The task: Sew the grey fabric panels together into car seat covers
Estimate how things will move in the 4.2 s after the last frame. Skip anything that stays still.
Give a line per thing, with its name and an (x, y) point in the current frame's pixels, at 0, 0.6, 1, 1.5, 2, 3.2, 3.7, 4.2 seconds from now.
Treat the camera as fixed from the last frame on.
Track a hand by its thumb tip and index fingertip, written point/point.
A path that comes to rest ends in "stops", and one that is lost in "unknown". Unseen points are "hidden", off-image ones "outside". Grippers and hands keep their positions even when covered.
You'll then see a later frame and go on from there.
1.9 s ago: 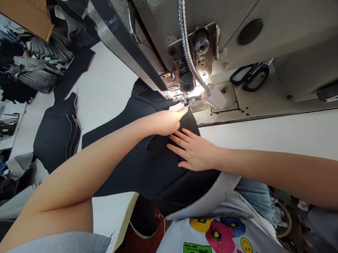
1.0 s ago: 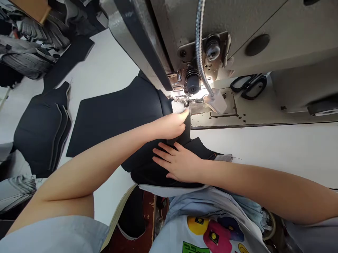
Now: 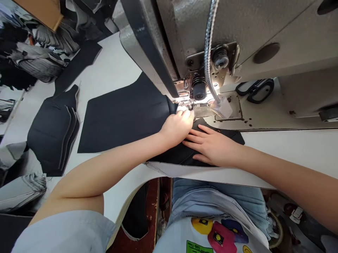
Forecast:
dark grey seat cover piece with light backing: (148, 118) (144, 112) (136, 109) (132, 111) (132, 107) (136, 123) (115, 125) (93, 136)
left hand: (187, 120)/(190, 113) (186, 118)/(190, 117) (187, 117)/(190, 116) (186, 119)/(190, 118) (185, 117)/(190, 113) (70, 145)/(62, 146) (58, 146)/(43, 145) (58, 140)/(69, 136)
right hand: (192, 157)/(182, 142) (192, 142)/(185, 133) (191, 141)/(183, 130) (191, 141)/(184, 130) (189, 142)/(184, 130) (167, 152)/(149, 143) (154, 149)/(147, 139) (184, 145)/(175, 145)

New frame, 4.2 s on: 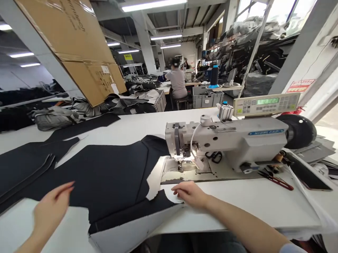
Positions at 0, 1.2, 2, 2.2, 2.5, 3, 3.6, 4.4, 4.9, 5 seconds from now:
left hand: (81, 180)/(90, 178) (167, 133)/(168, 138) (170, 152)/(161, 161) (172, 157)/(160, 164) (157, 148)/(166, 151) (173, 138)/(167, 149) outside (178, 151)/(172, 166) (179, 152)/(177, 170) (182, 152)/(180, 170)
right hand: (177, 190)/(169, 192) (186, 182)/(178, 178) (181, 169)/(189, 147) (181, 168)/(190, 147) (179, 166)/(190, 147) (181, 169)/(191, 146) (179, 168)/(179, 153) (185, 187)/(178, 188) (186, 190)/(179, 193) (187, 192)/(181, 196)

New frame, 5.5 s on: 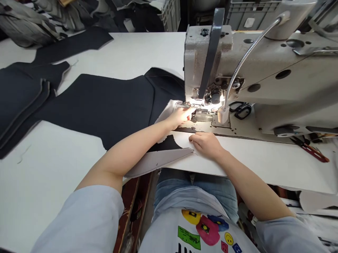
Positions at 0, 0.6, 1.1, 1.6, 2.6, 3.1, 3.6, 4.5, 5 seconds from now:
orange-handled thread snips: (313, 150) (313, 150) (307, 145) (269, 142) (203, 137) (204, 137) (205, 137) (203, 128) (210, 133)
left hand: (194, 106)/(189, 117) (198, 133)/(207, 132) (196, 123)/(196, 126) (195, 121)/(195, 124) (190, 114)/(191, 116) (191, 107)/(190, 108) (191, 107)/(190, 108) (190, 110)/(192, 107) (191, 115)/(193, 118)
right hand: (194, 140)/(191, 142) (231, 157)/(226, 160) (301, 152)/(294, 138) unknown

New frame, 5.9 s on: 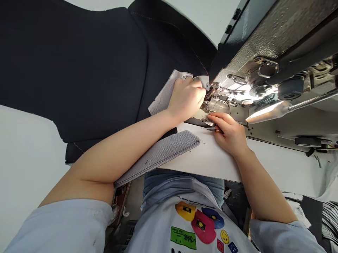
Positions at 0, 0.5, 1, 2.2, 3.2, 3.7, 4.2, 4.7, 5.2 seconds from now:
dark grey seat cover piece with light backing: (100, 74) (100, 74) (100, 74) (100, 74) (107, 80) (108, 80) (104, 77) stops
orange-handled thread snips: (217, 129) (215, 128) hidden hidden (206, 113) (178, 106) (184, 102) (178, 103) (175, 107)
left hand: (201, 93)/(198, 105) (202, 94)/(199, 106) (205, 94)/(202, 102) (195, 122)/(195, 114) (160, 108)/(155, 111) (157, 111)/(158, 112) (156, 111)/(159, 113) (158, 112)/(162, 114) (159, 112)/(160, 115)
right hand: (218, 127)/(206, 118) (219, 125)/(207, 113) (217, 115)/(206, 99) (215, 117)/(216, 116) (203, 120)/(201, 116) (177, 110)/(176, 105) (179, 106)/(178, 100) (176, 110)/(174, 104) (174, 109)/(173, 109)

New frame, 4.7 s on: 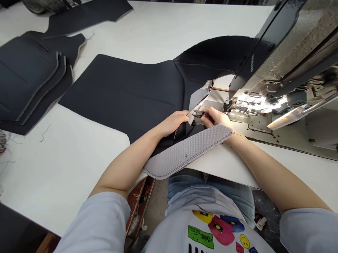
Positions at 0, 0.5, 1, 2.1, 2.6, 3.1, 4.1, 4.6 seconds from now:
dark grey seat cover piece with light backing: (156, 100) (157, 100) (157, 101) (163, 111) (165, 111) (169, 110) (176, 113) (177, 114)
orange-handled thread snips: (202, 115) (200, 118) (266, 153) (274, 150) stops
left hand: (190, 121)/(192, 122) (191, 120)/(191, 123) (198, 120)/(189, 123) (208, 144)/(212, 128) (207, 138)/(212, 125) (211, 135)/(219, 120) (228, 139)/(224, 126) (227, 136)/(225, 124)
right hand: (202, 119)/(200, 115) (200, 118)/(199, 119) (266, 154)/(266, 145) (222, 133)/(221, 120) (214, 175)/(213, 158) (233, 163)/(227, 160) (240, 166)/(229, 152) (241, 165)/(232, 161)

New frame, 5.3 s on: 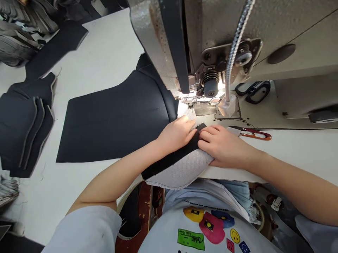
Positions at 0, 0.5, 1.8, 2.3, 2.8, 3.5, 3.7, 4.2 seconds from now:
dark grey seat cover piece with light backing: (142, 119) (144, 120) (149, 112) (145, 114) (143, 114) (144, 111) (144, 106) (145, 106)
left hand: (193, 129)/(193, 126) (187, 128)/(191, 119) (187, 116)/(188, 117) (185, 120)/(189, 116) (184, 123)/(189, 115) (184, 118)/(189, 114) (185, 115)/(189, 112) (183, 108)/(180, 117)
right hand: (205, 158)/(206, 150) (204, 171)/(197, 147) (201, 156)/(192, 139) (204, 156)/(193, 141) (206, 155)/(194, 141) (205, 147)/(195, 134) (202, 143)/(194, 131) (202, 143)/(194, 132)

